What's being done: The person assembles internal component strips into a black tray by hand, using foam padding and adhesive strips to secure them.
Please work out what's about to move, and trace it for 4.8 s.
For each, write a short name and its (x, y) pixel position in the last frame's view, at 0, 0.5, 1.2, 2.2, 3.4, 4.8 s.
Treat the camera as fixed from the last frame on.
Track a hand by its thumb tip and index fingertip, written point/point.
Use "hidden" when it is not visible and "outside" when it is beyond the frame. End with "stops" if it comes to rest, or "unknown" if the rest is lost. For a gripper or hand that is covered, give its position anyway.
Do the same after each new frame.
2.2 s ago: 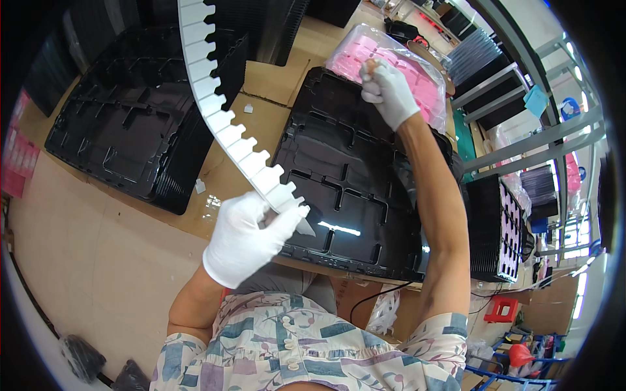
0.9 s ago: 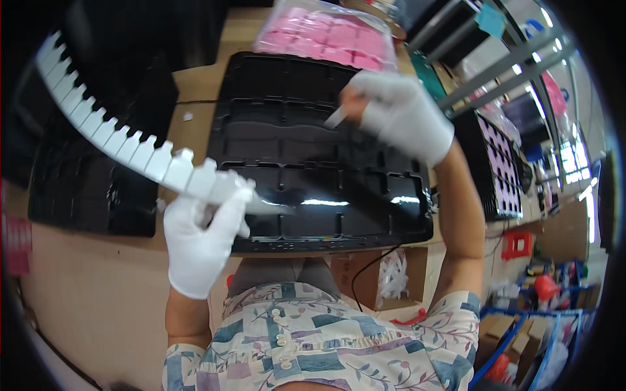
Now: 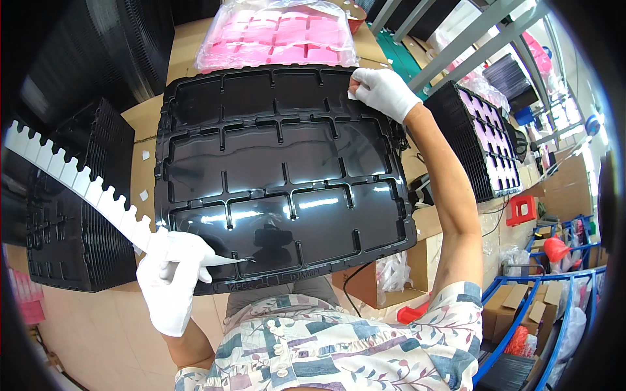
white notched adhesive strip: (90, 192) (92, 191) (96, 178) (162, 142) (169, 172) (158, 220)
small adhesive tab: hidden hidden hidden hidden (317, 245) (386, 215)
left hand: (189, 248)/(193, 250) (191, 252)/(193, 251) (204, 244)/(206, 235) (258, 212)/(272, 203) (312, 224)/(296, 203) (281, 265)/(284, 263)
right hand: (356, 89)/(358, 86) (357, 90)/(360, 87) (379, 93)/(373, 99) (285, 240)/(294, 231) (324, 223)/(329, 225) (382, 204)/(387, 198)

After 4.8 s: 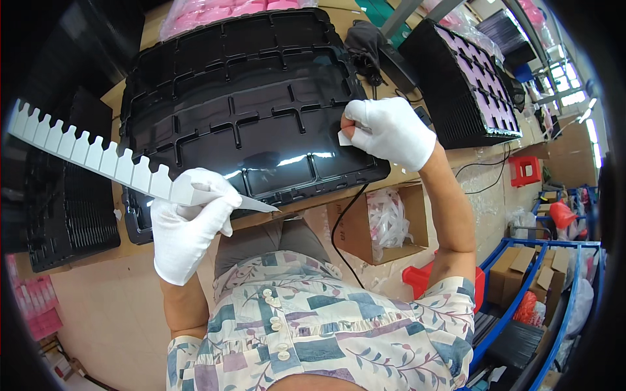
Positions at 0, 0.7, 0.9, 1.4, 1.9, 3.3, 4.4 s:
white notched adhesive strip: (106, 161) (106, 166) (107, 165) (138, 136) (150, 125) (33, 209) (22, 158)
pink foam sheet with cross slots: (235, 10) (235, 10) (235, 10) (235, 10) (235, 10) (235, 10) outside
left hand: (227, 199)/(228, 195) (229, 206)/(227, 198) (228, 205)/(225, 191) (267, 207)/(243, 134) (280, 216)/(242, 136) (85, 213)/(71, 204) (208, 4)/outside
right hand: (347, 133)/(352, 127) (349, 161)/(359, 152) (431, 156)/(430, 167) (423, 184)/(420, 184) (255, 187)/(264, 176) outside outside

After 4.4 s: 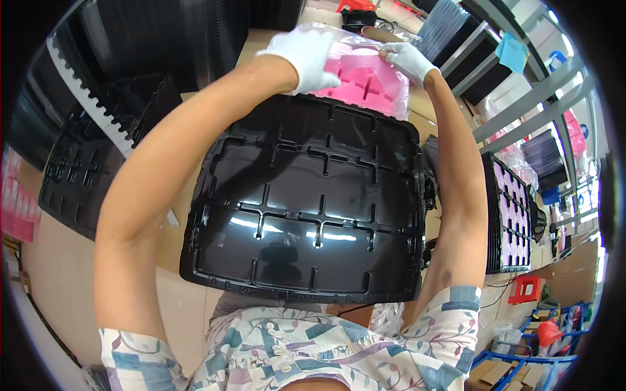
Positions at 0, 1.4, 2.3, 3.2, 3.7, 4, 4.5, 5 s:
pink foam sheet with cross slots: (357, 78) (355, 82) (328, 156) (322, 193) (316, 189) (313, 186) (313, 185) (314, 190)
left hand: (335, 77)/(327, 39) (294, 63)/(302, 58) (220, 192)/(225, 173) (200, 258)/(219, 244) (208, 255)/(220, 241) (213, 257)/(227, 242) (216, 258)/(227, 240) (208, 256)/(225, 237)
right hand: (380, 55)/(380, 57) (420, 105)/(413, 101) (418, 223)/(423, 220) (404, 283)/(400, 275) (407, 280)/(401, 271) (407, 280)/(403, 270) (405, 281)/(400, 270) (405, 282)/(406, 271)

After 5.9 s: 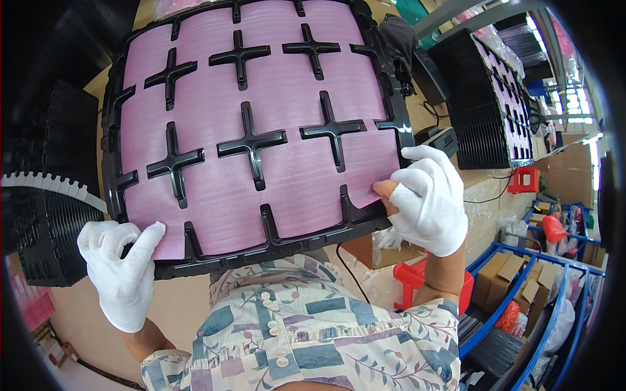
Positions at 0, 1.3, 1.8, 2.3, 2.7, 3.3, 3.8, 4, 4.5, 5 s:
pink foam sheet with cross slots: (246, 108) (252, 113) (252, 113) (252, 113) (252, 113) (254, 93) (261, 80) (251, 90) (243, 94) (252, 109)
left hand: (143, 256)/(156, 227) (242, 276)/(252, 219) (150, 245)/(154, 198) (200, 266)/(191, 228) (147, 236)/(139, 225) (108, 245)/(101, 236) (124, 231)/(115, 222) (147, 223)/(126, 210) (147, 210)/(134, 224) (149, 216)/(133, 231)
right hand: (388, 197)/(388, 191) (398, 208)/(410, 187) (369, 244)/(381, 169) (386, 191)/(393, 166) (385, 189)/(386, 171) (177, 187)/(161, 178) (180, 163)/(175, 154) (177, 170)/(174, 164) (168, 170)/(152, 164) (385, 139)/(375, 119)

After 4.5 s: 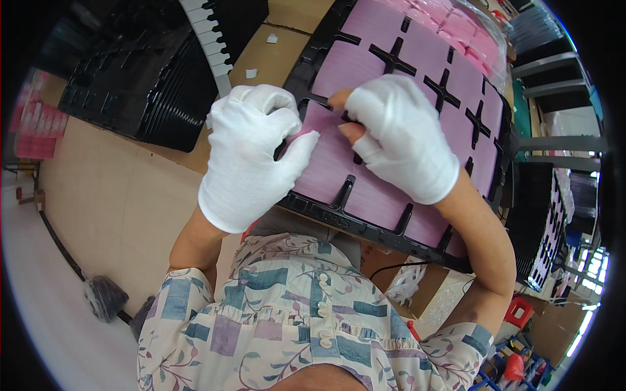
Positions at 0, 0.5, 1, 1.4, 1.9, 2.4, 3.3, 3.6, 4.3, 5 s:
pink foam sheet with cross slots: (409, 112) (405, 127) (405, 121) stops
left hand: (306, 139)/(289, 140) (297, 145)/(281, 145) (293, 134)/(304, 98) (292, 167)/(328, 145) (296, 233)/(321, 150) (360, 301)/(421, 229) (428, 281)/(463, 235) (434, 261)/(459, 216) (383, 62)/(370, 15) (371, 59)/(362, 24)
right hand: (355, 126)/(357, 111) (489, 209)/(497, 195) (496, 243)/(501, 237) (470, 250)/(479, 244) (464, 252)/(476, 244) (481, 257)/(487, 254) (473, 255)/(482, 252) (471, 255)/(487, 234) (486, 122)/(492, 109) (489, 136)/(492, 121)

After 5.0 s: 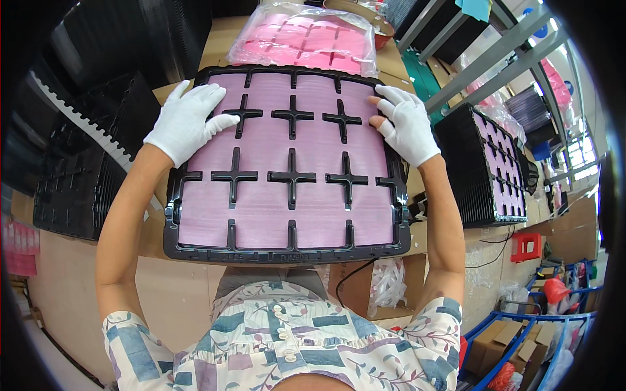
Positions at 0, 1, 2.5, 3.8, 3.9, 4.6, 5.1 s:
black plastic tray: (291, 152) (291, 149) (301, 160) (302, 165) stops
pink foam sheet with cross slots: (291, 149) (291, 149) (301, 159) (302, 165) stops
left hand: (232, 119)/(222, 91) (190, 156)/(183, 134) (179, 185)/(175, 144) stops
right hand: (373, 121)/(372, 106) (385, 105)/(389, 92) (412, 87)/(417, 77) (400, 83)/(405, 77) (399, 84)/(404, 80) (400, 93)/(404, 84) (394, 89)/(402, 82)

